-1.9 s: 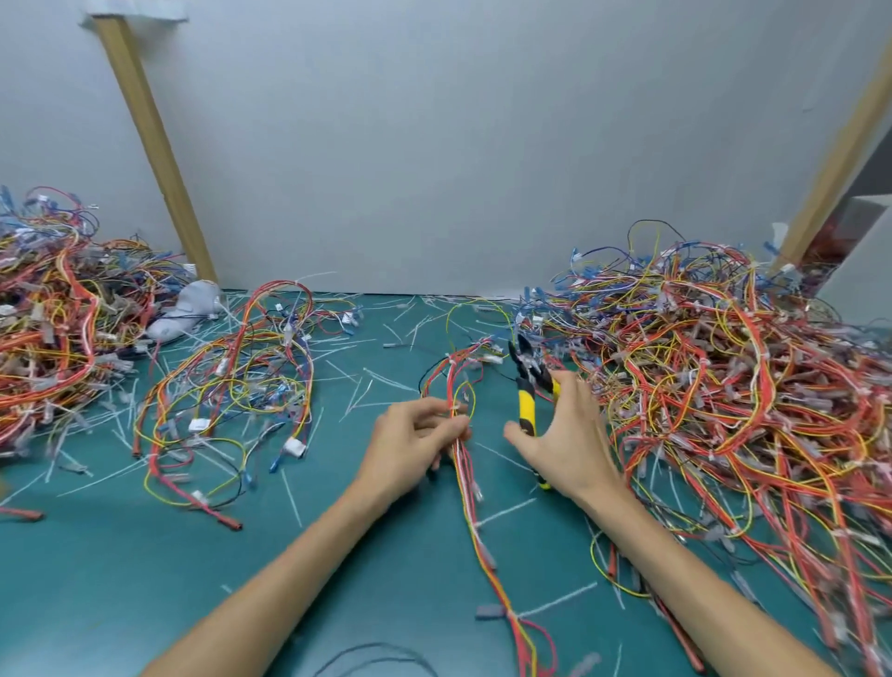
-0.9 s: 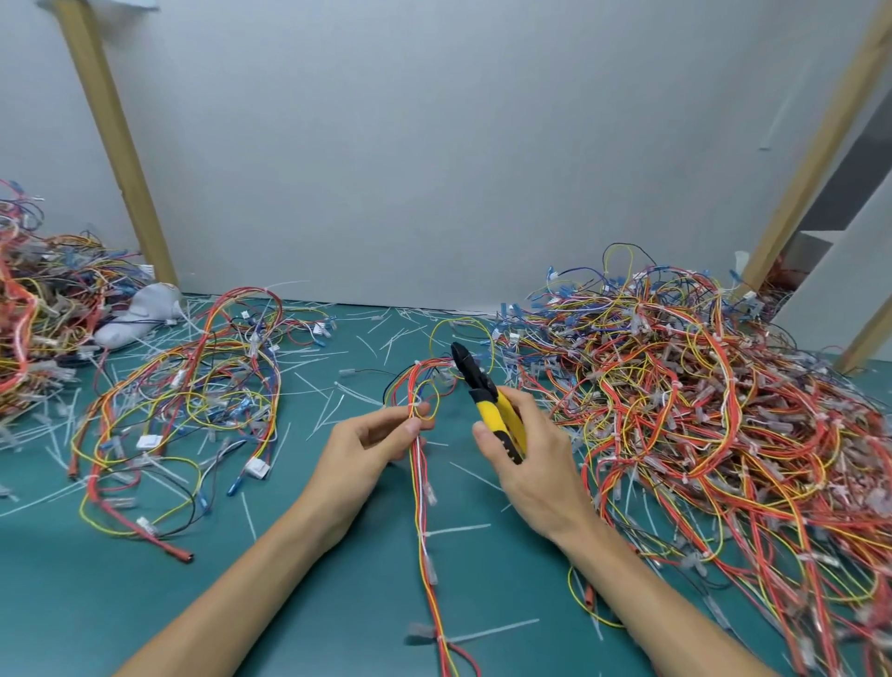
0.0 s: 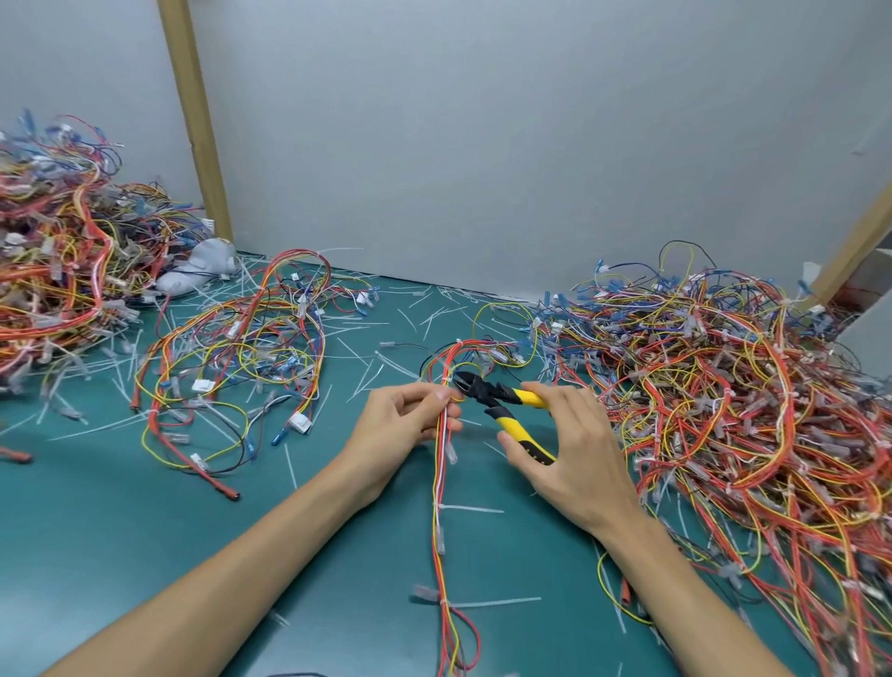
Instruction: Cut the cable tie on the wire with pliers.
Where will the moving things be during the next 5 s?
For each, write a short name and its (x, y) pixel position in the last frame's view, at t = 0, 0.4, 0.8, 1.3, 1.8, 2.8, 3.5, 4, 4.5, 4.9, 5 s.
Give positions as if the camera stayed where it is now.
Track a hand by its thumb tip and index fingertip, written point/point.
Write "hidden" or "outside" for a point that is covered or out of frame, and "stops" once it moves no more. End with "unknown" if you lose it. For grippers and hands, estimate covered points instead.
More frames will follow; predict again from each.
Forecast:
left hand: (443, 394)/(460, 401) (452, 405)/(461, 408) (456, 412)/(466, 412) (451, 406)/(465, 425) (445, 399)/(463, 411) (448, 400)/(465, 413) (448, 404)/(467, 417) stops
right hand: (505, 434)/(521, 389) (502, 436)/(519, 386) (498, 440)/(513, 408) (494, 439)/(511, 411) (496, 430)/(517, 401) (498, 442)/(514, 412) (491, 443)/(506, 423) (496, 446)/(511, 406) (492, 442)/(510, 410) (489, 439)/(505, 424) (491, 435)/(507, 428)

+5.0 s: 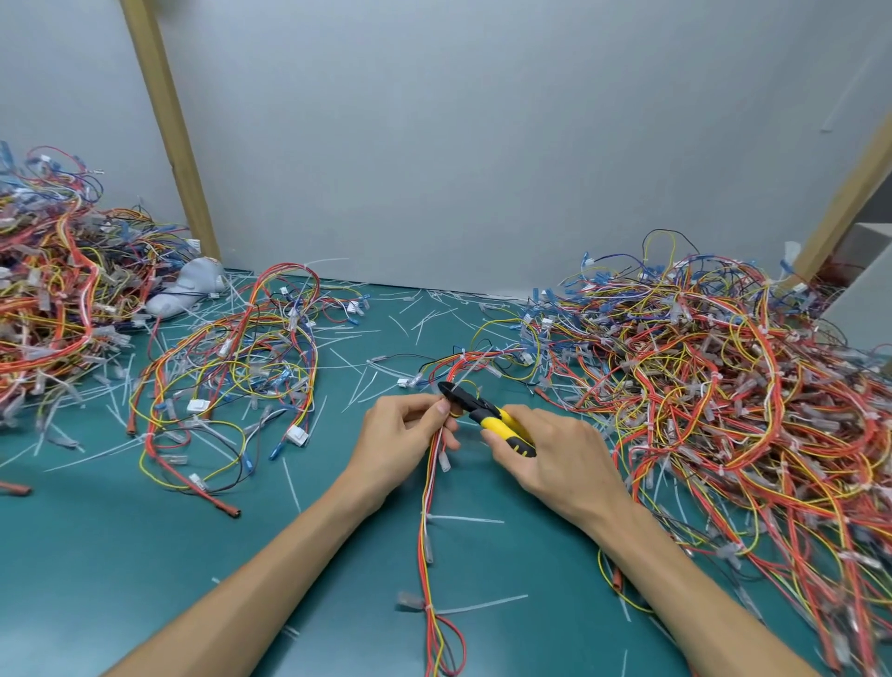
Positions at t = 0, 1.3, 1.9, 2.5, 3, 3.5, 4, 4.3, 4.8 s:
yellow and black cutting pliers: (486, 415) (546, 380) (564, 386) (565, 385) (565, 386) (564, 390) stops
red and yellow wire harness with cable ties: (425, 503) (453, 503) (447, 503) (458, 453) (451, 450) (454, 448) (444, 420) stops
left hand: (442, 404)/(456, 422) (460, 427)/(475, 406) (451, 419)/(456, 400) (420, 435)/(444, 374) (466, 457)/(458, 380) (454, 456)/(446, 454) (445, 420)/(452, 427) (448, 409)/(448, 409) (449, 413)/(451, 415)
right hand: (485, 434)/(501, 426) (548, 379)/(531, 404) (578, 370)/(536, 401) (582, 373)/(535, 398) (578, 372)/(532, 400) (578, 373)/(533, 400) (574, 374)/(535, 405) stops

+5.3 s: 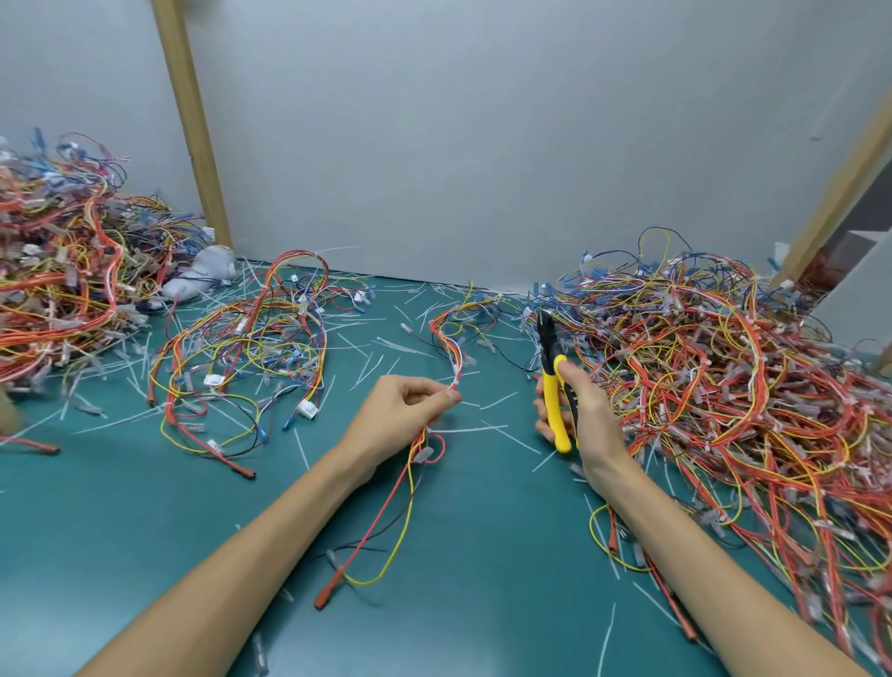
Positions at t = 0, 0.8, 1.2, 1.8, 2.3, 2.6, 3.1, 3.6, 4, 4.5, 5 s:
yellow and black cutting pliers: (552, 373) (496, 391) (492, 397) (489, 404) (492, 406) (492, 406) (492, 410) (491, 404) stops
left hand: (455, 392)/(459, 401) (447, 391)/(456, 404) (450, 388)/(447, 406) (449, 395)/(428, 420) (450, 395)/(433, 419) (448, 393)/(432, 417) (441, 394)/(432, 418) (441, 388)/(434, 415) (454, 385)/(440, 415) (444, 385)/(456, 401) (444, 383)/(458, 406)
right hand: (554, 359)/(536, 387) (514, 431)/(520, 383) (509, 436)/(514, 385) (505, 438)/(512, 398) (507, 436)/(510, 406) (507, 439)/(511, 407) (506, 438)/(511, 413) (504, 433)/(511, 407) (502, 431)/(507, 405) (501, 433)/(497, 432) (500, 435)/(502, 417)

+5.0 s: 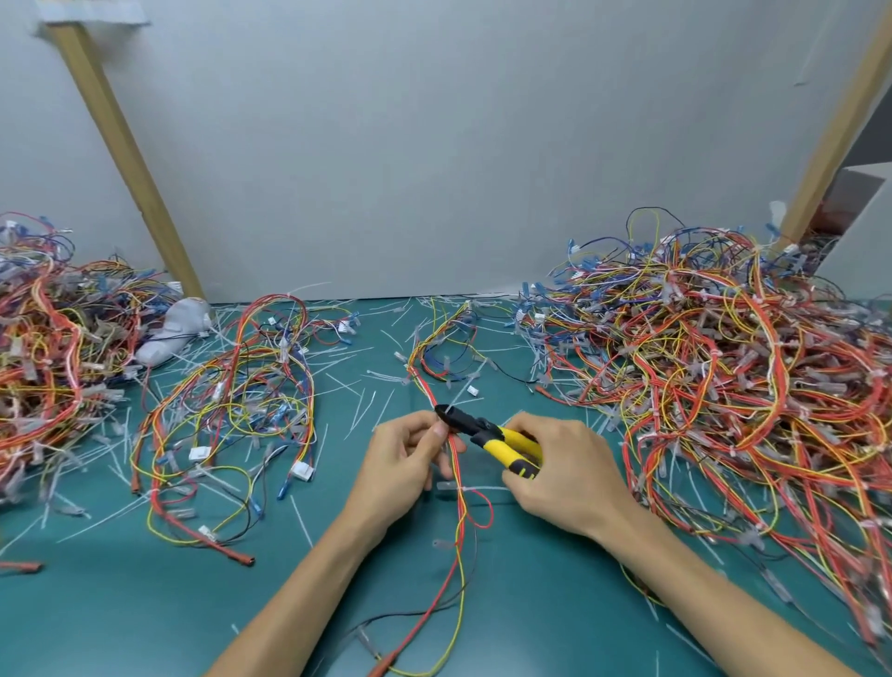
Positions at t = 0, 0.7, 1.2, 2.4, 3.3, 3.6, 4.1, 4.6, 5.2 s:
yellow and black cutting pliers: (489, 436) (495, 430) (496, 430) (496, 437) (498, 440) (500, 435) (513, 404) (541, 406) (572, 392)
red and yellow wire harness with cable ties: (449, 437) (452, 444) (447, 451) (443, 454) (445, 454) (448, 450) (449, 448) (449, 434) (456, 435)
left hand: (440, 422)/(459, 445) (447, 431)/(456, 453) (447, 432)/(453, 463) (442, 434)/(446, 465) (442, 436)/(448, 468) (443, 434)/(456, 459) (442, 429)/(461, 424) (440, 413)/(456, 383) (479, 448)/(467, 394)
right hand: (508, 472)/(508, 449) (520, 459)/(523, 428) (532, 462)/(523, 425) (534, 468)/(526, 452) (534, 471)/(526, 456) (535, 467)/(532, 452) (533, 442)/(526, 394) (538, 430)/(543, 425) (551, 426)/(542, 423)

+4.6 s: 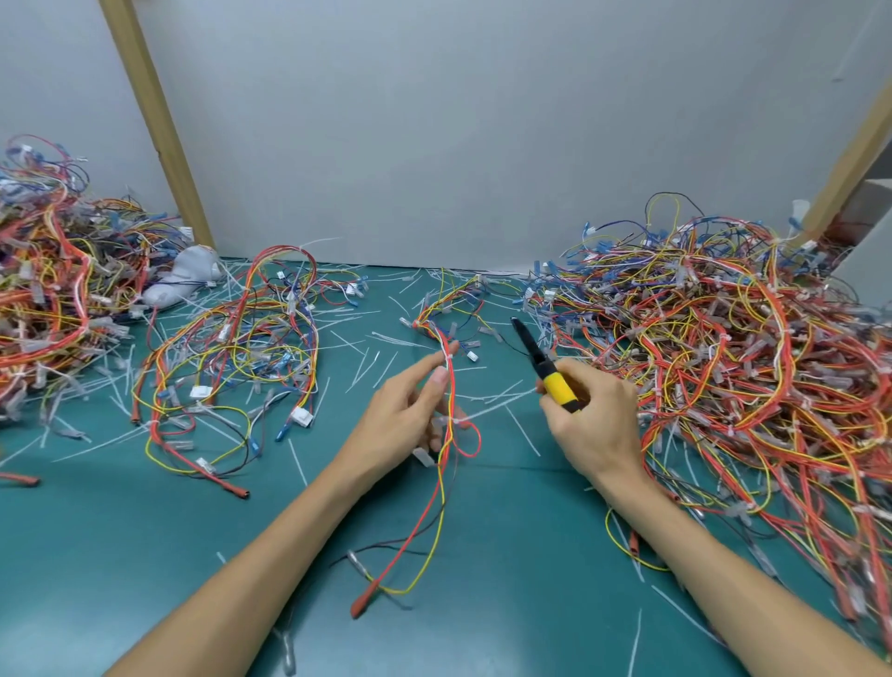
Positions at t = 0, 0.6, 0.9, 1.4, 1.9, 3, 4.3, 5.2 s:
yellow and black cutting pliers: (546, 371) (578, 360) (576, 357) (571, 357) (569, 352) (555, 363) (504, 389) (505, 398)
red and yellow wire harness with cable ties: (452, 391) (460, 391) (472, 393) (440, 371) (450, 376) (431, 370) (460, 381) (465, 382)
left hand: (445, 368)/(463, 342) (483, 402)/(473, 354) (497, 448)/(491, 359) (445, 388)/(458, 365) (449, 387)/(449, 379) (437, 401)/(429, 381) (458, 382)/(471, 381) (467, 395)/(471, 394)
right hand: (541, 394)/(546, 390) (554, 392)/(545, 388) (556, 390)/(543, 383) (552, 386)/(538, 375) (550, 386)/(535, 371) (541, 396)/(535, 395) (515, 421)/(519, 388) (521, 426)/(531, 413)

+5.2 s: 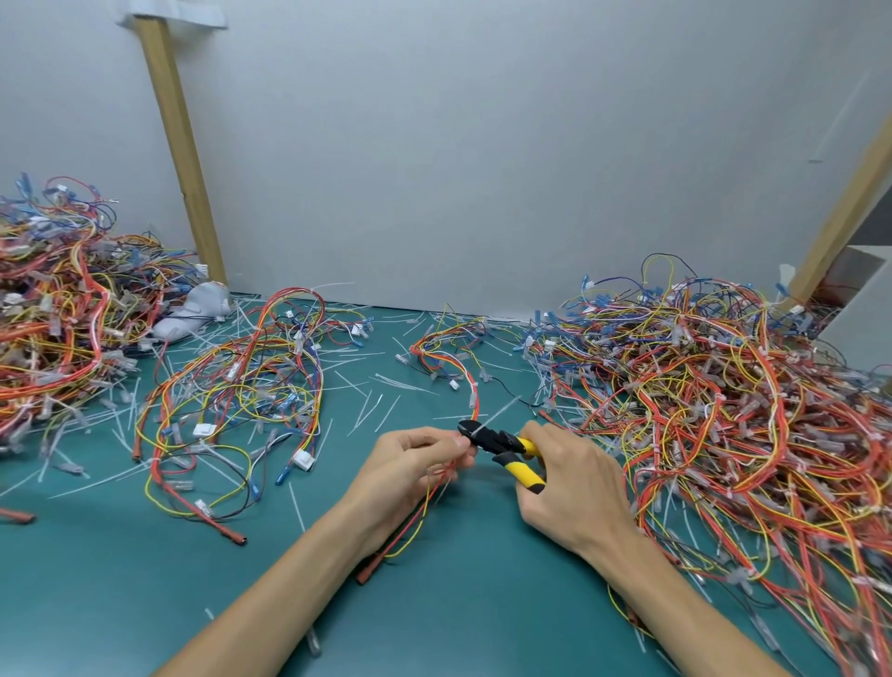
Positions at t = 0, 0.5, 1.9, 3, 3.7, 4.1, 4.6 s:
yellow and black cutting pliers: (506, 449) (505, 457) (504, 461) (503, 457) (504, 458) (504, 459) (529, 428)
red and yellow wire harness with cable ties: (468, 433) (462, 442) (463, 447) (464, 445) (463, 445) (464, 444) (422, 404)
left hand: (471, 446)/(474, 445) (463, 459)/(465, 456) (455, 446)/(466, 465) (456, 445)/(467, 462) (456, 446)/(470, 458) (457, 447)/(469, 459) (428, 404)/(442, 419)
right hand: (522, 479)/(532, 466) (525, 484)/(537, 473) (523, 487)/(534, 473) (520, 486)/(526, 464) (532, 492)/(540, 475) (532, 491)/(537, 473) (537, 469)/(549, 414)

